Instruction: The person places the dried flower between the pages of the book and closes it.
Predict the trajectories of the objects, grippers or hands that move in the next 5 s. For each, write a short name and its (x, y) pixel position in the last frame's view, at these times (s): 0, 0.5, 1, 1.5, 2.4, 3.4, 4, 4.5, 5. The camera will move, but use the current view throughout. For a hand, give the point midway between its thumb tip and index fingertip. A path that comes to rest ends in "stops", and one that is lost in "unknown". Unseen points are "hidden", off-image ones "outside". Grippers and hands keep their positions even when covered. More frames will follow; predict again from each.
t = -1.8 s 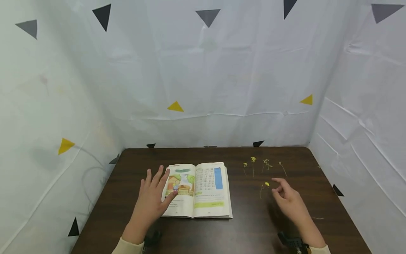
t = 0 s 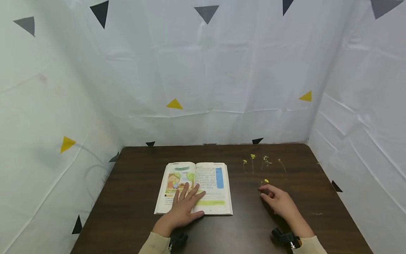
small yellow dried flower: (263, 183) (264, 187) (266, 187) (262, 187) (260, 187) (235, 181) (213, 175) (201, 177) (202, 176)
right hand: (258, 188) (260, 193) (264, 196) (265, 197) (266, 197) (241, 190) (218, 186) (207, 185) (206, 184)

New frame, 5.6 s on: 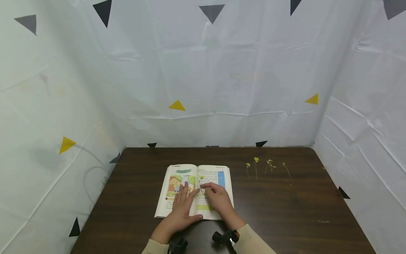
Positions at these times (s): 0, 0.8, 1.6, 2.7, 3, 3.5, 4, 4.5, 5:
right hand: (205, 185) (202, 185) (207, 195) (229, 205) (230, 205) (229, 206) (228, 202) (228, 205) (224, 200)

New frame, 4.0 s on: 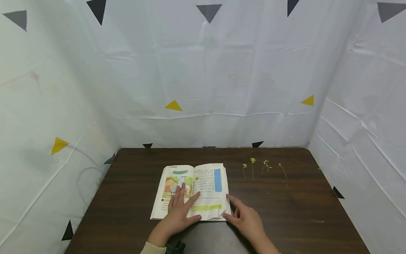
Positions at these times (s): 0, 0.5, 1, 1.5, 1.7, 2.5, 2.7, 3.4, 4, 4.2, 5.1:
right hand: (224, 202) (225, 206) (221, 201) (212, 202) (208, 204) (206, 208) (206, 208) (208, 206) (208, 206) (209, 205) (209, 214)

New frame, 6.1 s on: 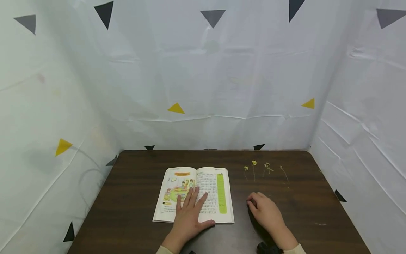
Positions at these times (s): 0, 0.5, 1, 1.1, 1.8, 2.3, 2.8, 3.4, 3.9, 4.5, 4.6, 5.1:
long-stemmed yellow dried flower: (254, 168) (254, 168) (254, 168) (254, 168) (256, 170) (254, 171) (257, 169) (258, 168) (265, 168) (262, 165) (255, 166) (232, 171)
right hand: (247, 199) (254, 178) (254, 177) (253, 177) (258, 178) (258, 180) (260, 178) (260, 177) (264, 177) (260, 177) (254, 178) (231, 183)

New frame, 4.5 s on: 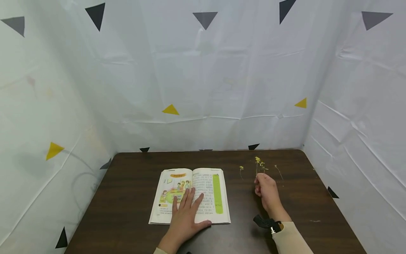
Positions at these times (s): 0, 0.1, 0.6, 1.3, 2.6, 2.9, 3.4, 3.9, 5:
long-stemmed yellow dried flower: (257, 164) (250, 165) (227, 170) (205, 179) (193, 186) stops
right hand: (255, 177) (249, 178) (226, 183) (208, 192) (199, 196) (199, 197) (208, 202) (225, 207) (223, 202)

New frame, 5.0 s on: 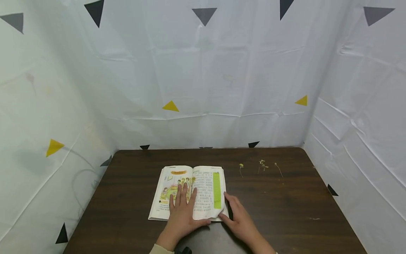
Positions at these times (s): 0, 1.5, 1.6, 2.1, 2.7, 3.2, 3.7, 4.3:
left hand: (204, 200) (198, 197) (195, 195) (173, 195) (171, 194) (199, 201) (204, 202) (205, 202)

